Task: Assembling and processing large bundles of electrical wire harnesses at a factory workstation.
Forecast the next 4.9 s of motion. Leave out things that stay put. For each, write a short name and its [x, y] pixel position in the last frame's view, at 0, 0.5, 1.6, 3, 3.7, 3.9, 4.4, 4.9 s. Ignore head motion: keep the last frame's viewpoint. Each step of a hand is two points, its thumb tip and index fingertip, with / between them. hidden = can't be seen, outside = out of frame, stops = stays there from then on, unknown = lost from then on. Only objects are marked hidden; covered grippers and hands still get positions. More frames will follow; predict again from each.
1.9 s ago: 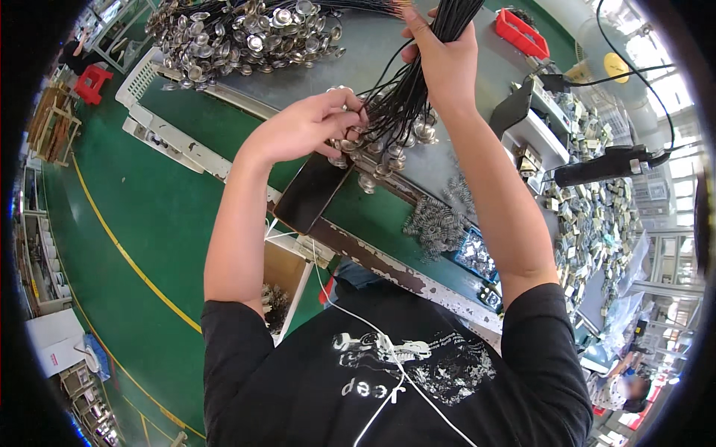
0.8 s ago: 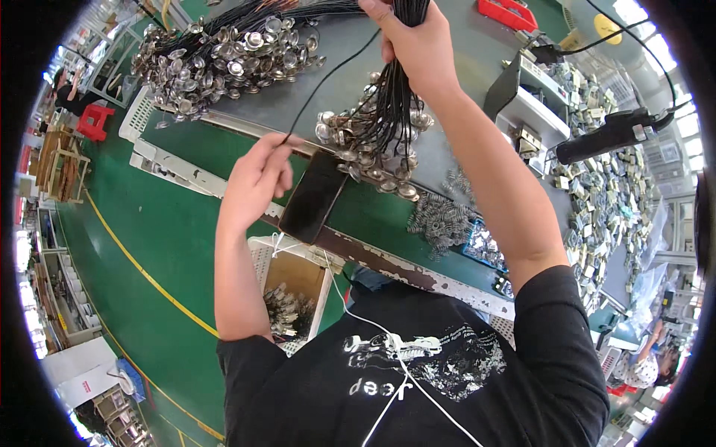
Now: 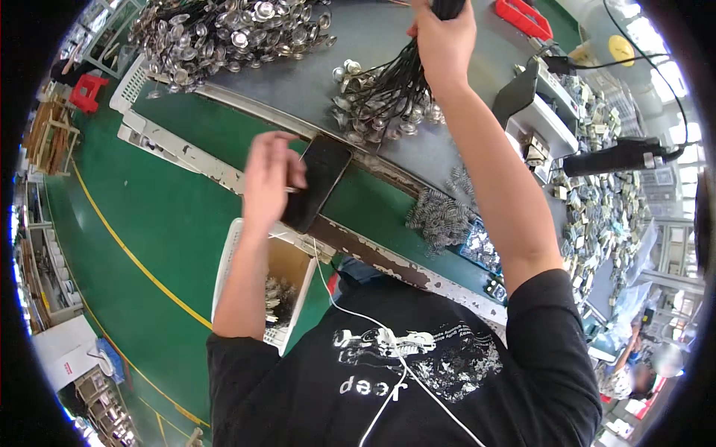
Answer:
bundle of black wires with metal discs and copper tips: [431, 42] [431, 36] [427, 5] [445, 165] [389, 145] [410, 129] [470, 104] [476, 186]
single black wire with metal disc: [273, 89] [323, 70] hidden hidden hidden hidden hidden hidden
left hand: [278, 141]/[290, 141] [341, 133]/[352, 135] [358, 75]/[359, 64] [487, 45]/[527, 6] outside [354, 46]/outside [328, 32]/[381, 22] [423, 128]/[481, 98]
right hand: outside [408, 1]/[423, 3] outside [418, 179]/[424, 162] [384, 188]/[379, 174] [406, 197]/[390, 182] [443, 183]/[433, 164] [449, 224]/[433, 211]

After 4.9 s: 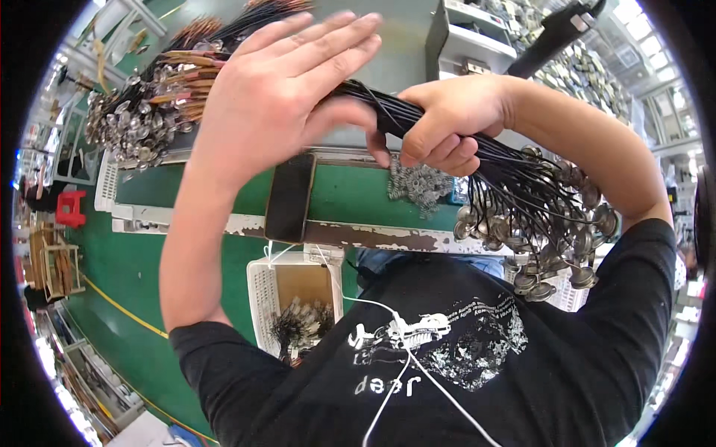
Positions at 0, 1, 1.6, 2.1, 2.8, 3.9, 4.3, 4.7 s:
bundle of black wires with metal discs and copper tips: [408, 121] [369, 104] [316, 133] [350, 124] [364, 138] [410, 122] stops
small metal clip: hidden hidden hidden hidden [496, 180] [476, 151] hidden hidden
left hand: [344, 97]/[372, 45] [393, 158]/[381, 113] [329, 161]/[319, 156] [364, 152]/[328, 146] [388, 154]/[346, 122] [465, 162]/[476, 148] [371, 76]/[366, 70] [365, 110]/[364, 107]
right hand: [408, 169]/[392, 166] [320, 37]/[297, 28] [376, 176]/[375, 169] [436, 161]/[432, 149] [501, 174]/[495, 163] [478, 160]/[471, 140] [533, 119]/[528, 105] [530, 122]/[528, 96]

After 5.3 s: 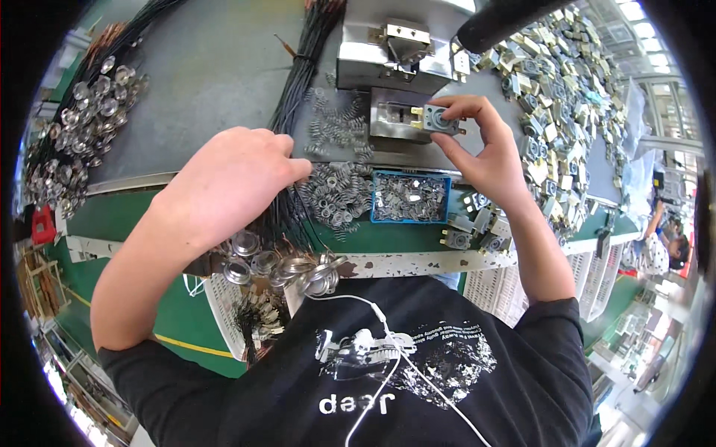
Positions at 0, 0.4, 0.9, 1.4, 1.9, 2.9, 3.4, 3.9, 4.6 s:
single black wire with metal disc: hidden [304, 158] [344, 156] [342, 127] [343, 109] [357, 130] [372, 146] [361, 141] [365, 146]
gray thermostat body with brass terminals: [439, 120] [396, 105] [404, 111] stops
left hand: [275, 181]/[283, 174] [289, 157]/[294, 150] [318, 140]/[318, 130] [287, 139]/[242, 140] [284, 119]/[261, 116] [356, 128]/[390, 123] [358, 137]/[411, 135] [399, 112]/[403, 99] [397, 116]/[397, 105]
right hand: [437, 139]/[447, 116] [403, 122]/[408, 107] [381, 215]/[363, 184] [404, 181]/[386, 169] [431, 153]/[421, 132] [437, 152]/[420, 130] [438, 164]/[427, 136] [429, 176]/[422, 146] [431, 185]/[425, 145]

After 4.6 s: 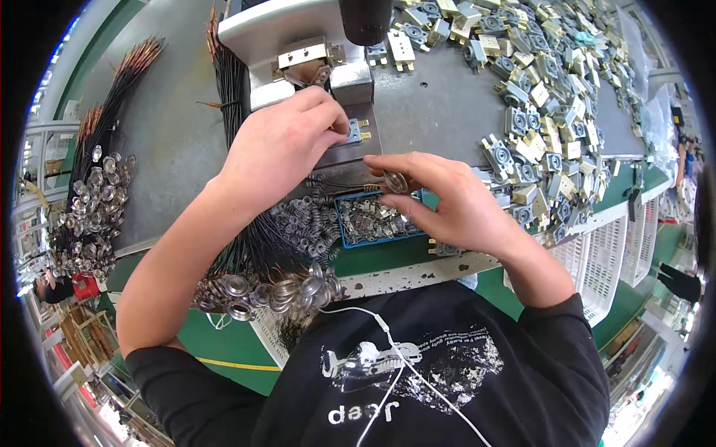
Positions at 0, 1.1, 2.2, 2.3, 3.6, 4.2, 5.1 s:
single black wire with metal disc: [308, 182] [296, 150] [298, 164] [296, 162] [275, 190] [282, 139] hidden
black electric screwdriver: [366, 16] [366, 16] [366, 16] [366, 16] [366, 16] [384, 9] outside
left hand: [338, 137]/[335, 126] [301, 163]/[310, 149] [288, 172]/[304, 160] [287, 172]/[304, 160] [323, 205]/[340, 164] [336, 145]/[340, 120] [345, 145]/[343, 120]
right hand: [392, 202]/[372, 162] [385, 137]/[358, 145] [357, 161]/[344, 148] [356, 158]/[343, 143] [381, 151]/[358, 98] unknown

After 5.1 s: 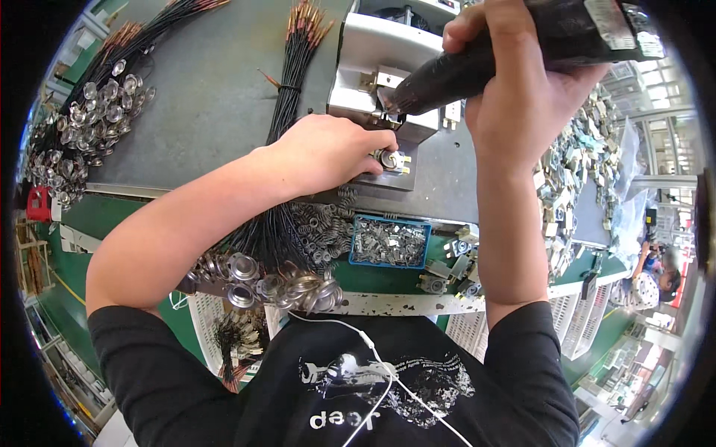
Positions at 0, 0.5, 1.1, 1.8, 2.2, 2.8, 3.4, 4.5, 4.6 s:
black electric screwdriver: [520, 47] [501, 22] [427, 38] [441, 36] [418, 29] [527, 90] [510, 88] [520, 130] [521, 129]
left hand: [376, 171]/[380, 148] [374, 171]/[376, 149] [374, 167]/[377, 147] [373, 167]/[382, 148] [372, 168]/[386, 147] [372, 168]/[382, 145] [369, 168]/[376, 147] [372, 179]/[383, 164] [376, 193]/[386, 183]
right hand: [542, 19]/outside [510, 11]/outside outside outside outside [468, 43]/[479, 38] [438, 58]/[451, 56] [493, 86]/[531, 75] [509, 87]/[543, 79]

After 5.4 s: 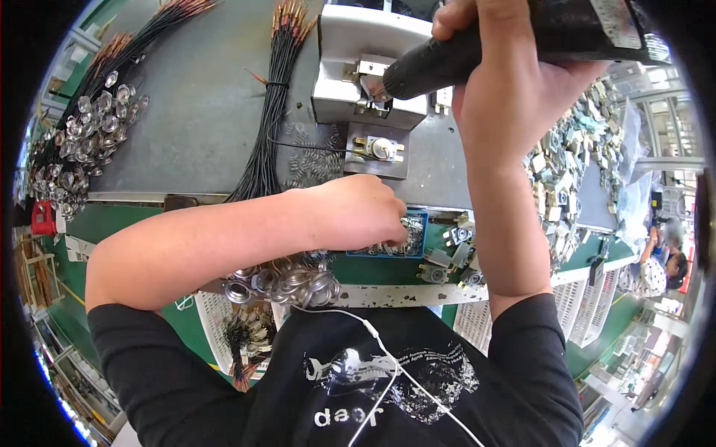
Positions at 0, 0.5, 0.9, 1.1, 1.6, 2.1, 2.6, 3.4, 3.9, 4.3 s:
gray thermostat body with brass terminals: [380, 149] [380, 149] [380, 149] [380, 149] [380, 149] [380, 149] [380, 149] [380, 149] [385, 164] [343, 79]
black electric screwdriver: [520, 39] [490, 16] [498, 14] [483, 8] [455, 38] [466, 74] [416, 57] [411, 71] [514, 48] [486, 36]
left hand: [376, 237]/[385, 234] [385, 235]/[392, 224] [388, 233]/[391, 218] [386, 234]/[388, 217] [358, 163]/[360, 160] [353, 158]/[351, 153] [348, 160]/[348, 154] [361, 156]/[350, 137] [362, 169]/[380, 149] [301, 93]/[311, 63]
right hand: outside outside outside outside outside [417, 16]/outside [364, 37]/outside [317, 60]/outside outside [527, 50]/[563, 25]

